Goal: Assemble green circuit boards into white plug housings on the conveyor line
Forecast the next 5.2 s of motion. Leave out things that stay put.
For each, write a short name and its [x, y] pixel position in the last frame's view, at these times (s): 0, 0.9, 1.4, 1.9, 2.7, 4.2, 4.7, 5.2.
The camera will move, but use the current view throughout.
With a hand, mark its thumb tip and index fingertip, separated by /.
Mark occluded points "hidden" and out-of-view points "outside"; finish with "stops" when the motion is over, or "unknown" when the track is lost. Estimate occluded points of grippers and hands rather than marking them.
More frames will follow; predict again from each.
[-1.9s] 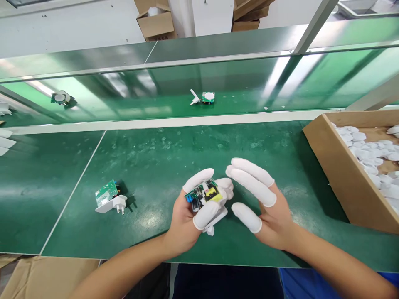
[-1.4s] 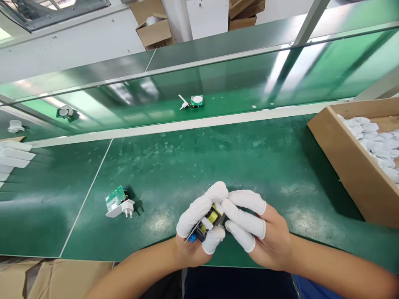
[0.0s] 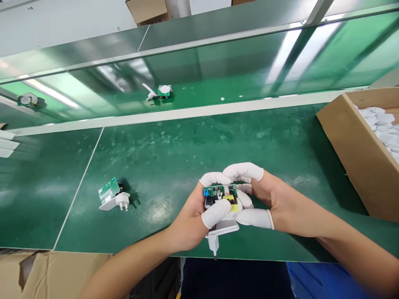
green circuit board with white plug housing: [219, 211] [219, 206] [220, 214] [225, 210] [221, 207] [212, 204] [215, 202] [214, 200]
left hand: [225, 204]/[228, 185] [211, 174]/[236, 171] [215, 192]/[232, 180] [222, 191]/[235, 179] [217, 175]/[233, 173] [225, 206]/[222, 186] [223, 196]/[219, 187] [228, 199]/[219, 186]
right hand: [236, 215]/[223, 180] [230, 209]/[217, 199] [230, 215]/[220, 165] [224, 217]/[212, 173] [219, 223]/[218, 161] [236, 208]/[217, 192] [245, 205]/[228, 202] [240, 205]/[225, 194]

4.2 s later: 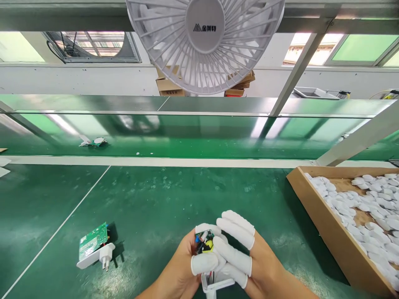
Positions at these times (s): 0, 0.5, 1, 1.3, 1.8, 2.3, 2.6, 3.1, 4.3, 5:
green circuit board with white plug housing: [210, 256] [212, 254] [212, 252] [213, 253] [211, 252] [208, 252] [206, 257] [206, 258] [217, 271] [219, 279]
left hand: [223, 256]/[219, 237] [220, 248]/[216, 239] [224, 250]/[216, 238] [220, 249]/[218, 234] [220, 247]/[218, 234] [222, 253]/[216, 239] [223, 264]/[213, 241] [224, 267]/[213, 242] [234, 276]/[232, 251] [241, 285]/[241, 255]
right hand: [230, 263]/[215, 243] [238, 260]/[225, 252] [234, 260]/[222, 245] [236, 256]/[220, 244] [234, 252]/[218, 241] [237, 254]/[221, 250] [235, 258]/[222, 245] [236, 260]/[219, 250] [218, 298]/[208, 240] [218, 290]/[203, 238]

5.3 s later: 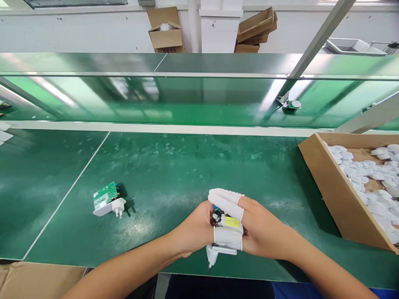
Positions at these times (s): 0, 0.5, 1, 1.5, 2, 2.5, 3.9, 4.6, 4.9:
green circuit board with white plug housing: [224, 228] [224, 227] [224, 231] [224, 225] [224, 231] [224, 226] [229, 196] [227, 183] [230, 182]
left hand: [245, 245]/[245, 207] [242, 248]/[235, 201] [243, 262]/[241, 214] [231, 214]/[236, 199] [233, 222]/[239, 208] [232, 214]/[236, 202] [208, 221]/[217, 197] unknown
right hand: [229, 229]/[209, 198] [225, 229]/[211, 192] [221, 237]/[211, 195] [232, 239]/[218, 192] [238, 252]/[212, 206] [233, 244]/[212, 199] [230, 200]/[227, 169] [230, 185]/[228, 167] [229, 185]/[229, 167]

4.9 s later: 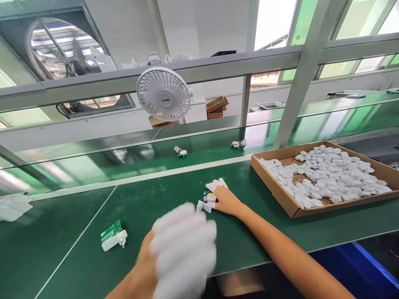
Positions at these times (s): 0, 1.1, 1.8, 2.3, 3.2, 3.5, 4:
green circuit board with white plug housing: [209, 201] [207, 204] [207, 207] [208, 207] [209, 209] [208, 209] [208, 204]
left hand: [201, 240]/[210, 215] [204, 219]/[216, 202] [205, 219]/[216, 198] [205, 222]/[216, 207] [207, 228]/[220, 208] [206, 224]/[214, 193] [206, 215]/[212, 190]
right hand: [208, 203]/[206, 190] [209, 209]/[208, 196] [215, 208]/[207, 195] [215, 212]/[207, 198] [218, 212]/[209, 200] [214, 216]/[206, 199] [213, 208]/[208, 195]

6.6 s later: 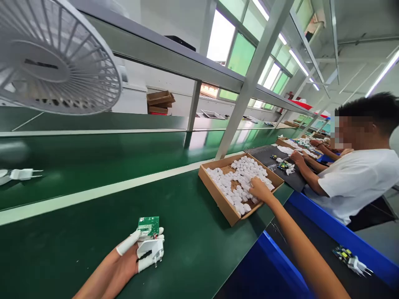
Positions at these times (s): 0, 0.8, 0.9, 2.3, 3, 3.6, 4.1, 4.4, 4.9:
green circuit board with white plug housing: [149, 236] [132, 253] [133, 262] [136, 263] [139, 257] [135, 260] [139, 262] [138, 261] [144, 258]
white oval pad: hidden [136, 248] [134, 247] [137, 258] [140, 250] [139, 252] [143, 251] [140, 251] [146, 248]
left hand: [140, 231]/[156, 223] [133, 241]/[142, 239] [129, 242]/[143, 239] [143, 252]/[153, 246] [146, 253]/[151, 244] [137, 247]/[146, 248] [151, 256]/[154, 249] [145, 248]/[147, 246] [145, 251]/[153, 243]
right hand: [248, 183]/[249, 180] [151, 250]/[134, 246] [144, 246]/[127, 238] [141, 267]/[135, 238] [144, 248]/[132, 235] [132, 263]/[127, 237] [144, 243]/[131, 243] [130, 288]/[127, 240] [141, 275]/[132, 243]

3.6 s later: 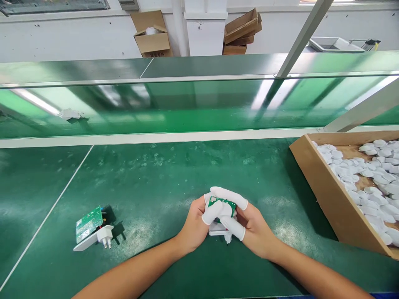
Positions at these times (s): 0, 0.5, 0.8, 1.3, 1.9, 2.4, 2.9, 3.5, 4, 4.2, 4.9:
green circuit board with white plug housing: [222, 215] [225, 219] [223, 216] [228, 216] [228, 214] [228, 212] [225, 213] [225, 213] [224, 217] [222, 216] [183, 121]
left hand: [222, 203]/[228, 206] [237, 222]/[236, 212] [230, 209]/[229, 205] [231, 213]/[235, 206] [222, 200]/[232, 201] [228, 206]/[232, 195] [232, 216]/[231, 198] [229, 209]/[230, 200] [224, 205]/[229, 198] [218, 195]/[227, 196] [167, 104]/[181, 105]
right hand: [222, 221]/[214, 190] [231, 206]/[217, 196] [217, 234]/[213, 191] [223, 226]/[217, 196] [222, 222]/[215, 190] [225, 211]/[214, 187] [226, 204]/[214, 187] [227, 201]/[215, 188] [227, 206]/[213, 191] [226, 205]/[213, 189] [245, 181]/[231, 176]

